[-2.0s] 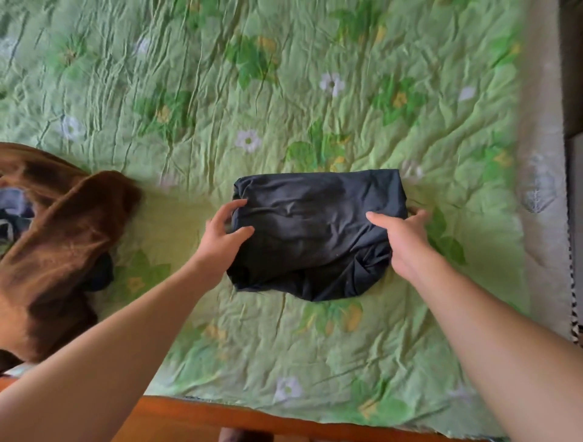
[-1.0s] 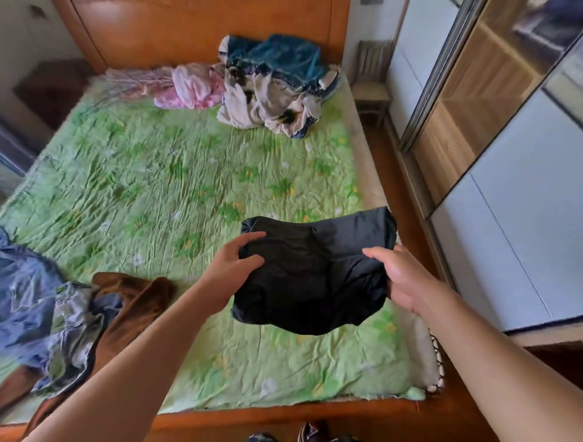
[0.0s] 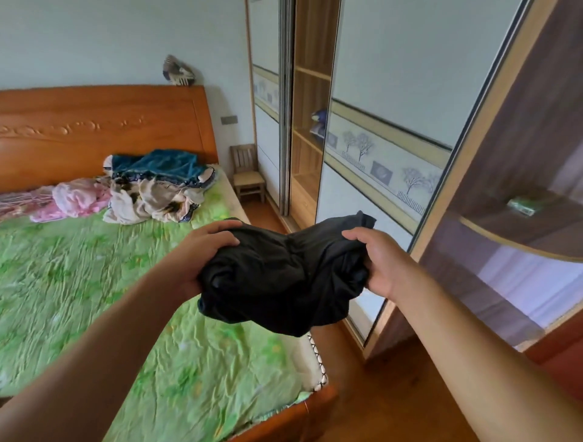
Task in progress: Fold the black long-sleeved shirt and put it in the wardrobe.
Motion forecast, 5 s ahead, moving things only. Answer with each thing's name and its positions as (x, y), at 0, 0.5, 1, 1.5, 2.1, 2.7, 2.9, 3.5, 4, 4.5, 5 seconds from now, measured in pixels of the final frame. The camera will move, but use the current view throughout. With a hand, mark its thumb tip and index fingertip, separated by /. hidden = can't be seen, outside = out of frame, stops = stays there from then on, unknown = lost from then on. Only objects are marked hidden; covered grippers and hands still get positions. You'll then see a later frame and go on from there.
black long-sleeved shirt: (284, 275) (343, 212) (321, 179) (314, 169) (296, 144) (287, 127) (285, 122) (284, 87) (305, 68) (328, 54) (356, 55)
left hand: (237, 244)/(247, 227) (305, 183)/(309, 170) (288, 156)/(288, 145) (287, 154)/(284, 144) (277, 126)/(275, 119) (270, 111)/(272, 105) (269, 105)/(271, 100) (273, 73)/(277, 68) (297, 51)/(302, 48) (324, 38)/(329, 33) (348, 40)/(355, 36)
right hand: (339, 234)/(336, 233) (391, 172)/(382, 176) (353, 147)/(346, 149) (336, 139)/(331, 140) (317, 122)/(317, 122) (305, 111)/(308, 111) (304, 106)/(307, 106) (303, 72)/(306, 71) (324, 53)/(329, 51) (345, 36)/(350, 36) (377, 41)/(382, 30)

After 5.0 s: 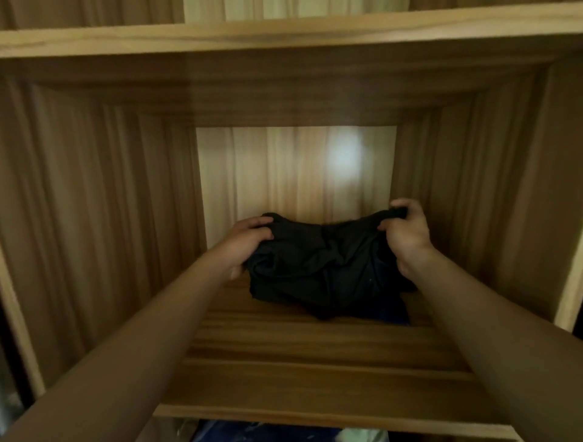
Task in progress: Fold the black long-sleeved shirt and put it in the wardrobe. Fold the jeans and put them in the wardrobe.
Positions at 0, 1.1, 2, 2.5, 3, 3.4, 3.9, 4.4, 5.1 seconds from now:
left hand: (273, 234)/(276, 218) (316, 258)/(307, 243) (300, 272)/(293, 254) (293, 325)/(296, 304) outside/(394, 433) outside unknown
right hand: (382, 229)/(386, 206) (325, 262)/(341, 246) (330, 275)/(343, 260) (332, 307)/(332, 286) outside/(457, 440) outside unknown

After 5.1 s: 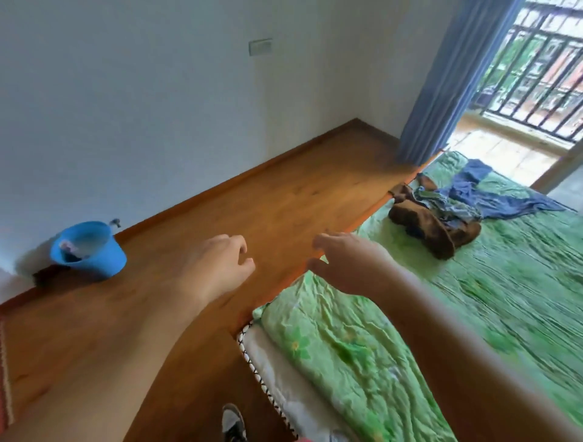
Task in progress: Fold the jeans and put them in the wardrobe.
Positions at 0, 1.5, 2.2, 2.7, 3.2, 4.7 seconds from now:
blue jeans: (474, 196) (474, 196) (474, 196) (474, 196) (474, 196) (484, 177)
left hand: (252, 254)/(246, 248) (247, 120)/(252, 121) (356, 103)/(357, 104) (403, 104)/(405, 107) (437, 133)/(440, 138) (470, 148)/(473, 148)
right hand: (306, 259)/(318, 251) (266, 128)/(272, 130) (367, 109)/(374, 117) (411, 115)/(416, 123) (444, 149)/(450, 156) (519, 159)/(527, 156)

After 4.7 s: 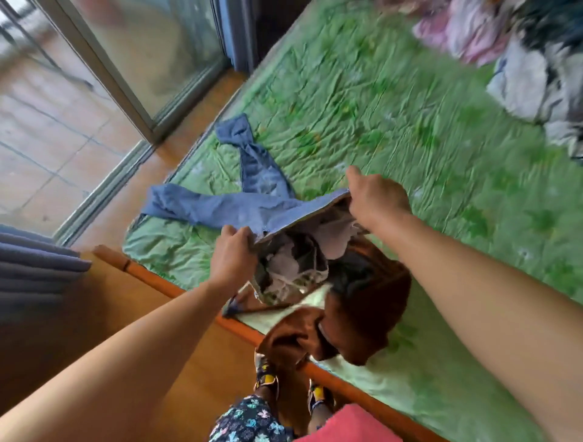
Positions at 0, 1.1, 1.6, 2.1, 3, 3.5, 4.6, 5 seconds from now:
blue jeans: (269, 217) (414, 156) outside outside outside outside outside outside
left hand: (250, 252)/(249, 247) outside unknown

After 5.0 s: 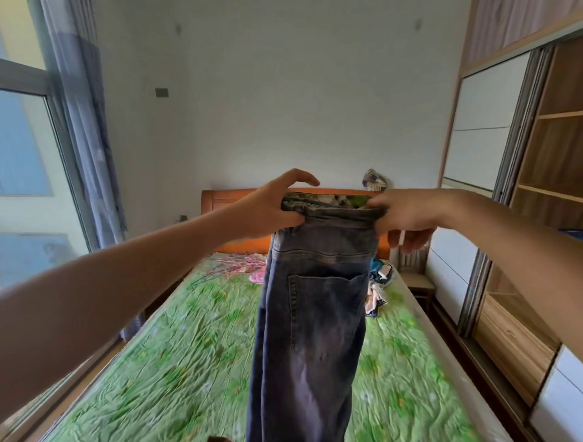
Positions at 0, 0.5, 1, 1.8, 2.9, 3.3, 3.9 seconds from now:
blue jeans: (310, 333) (306, 320) (333, 303) (271, 295) (280, 369) outside outside
left hand: (299, 220)/(319, 188) (270, 195)/(277, 184) (316, 194)/(306, 174) (263, 165)/(253, 148) (271, 202)/(265, 164) (267, 292)/(266, 259) (516, 357)/(484, 287)
right hand: (373, 234)/(364, 229) (354, 205)/(357, 197) (337, 210)/(336, 169) (338, 296)/(339, 303) (321, 303)/(328, 239) (440, 288)/(430, 246) outside

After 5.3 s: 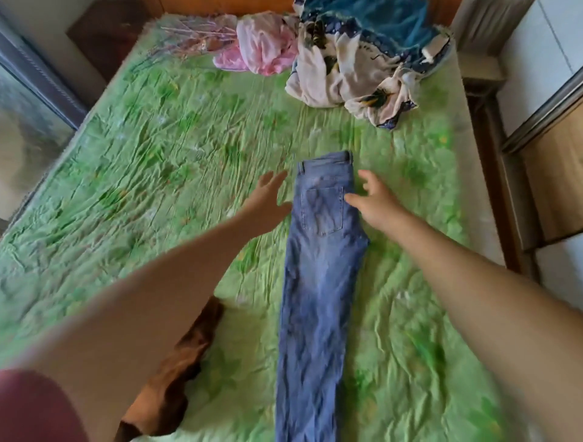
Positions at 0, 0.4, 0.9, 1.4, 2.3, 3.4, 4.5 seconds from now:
blue jeans: (319, 283) (319, 283) (319, 283) (315, 313) (322, 264) (318, 299) (322, 311)
left hand: (288, 206)/(283, 171) (293, 307)/(294, 279) (282, 399)/(280, 376) outside (292, 320)/(295, 319) (283, 407)/(280, 408) (302, 331)/(301, 308)
right hand: (345, 197)/(357, 174) (332, 303)/(336, 284) (324, 403)/(340, 386) outside (327, 324)/(330, 330) (327, 416)/(336, 426) (317, 328)/(327, 308)

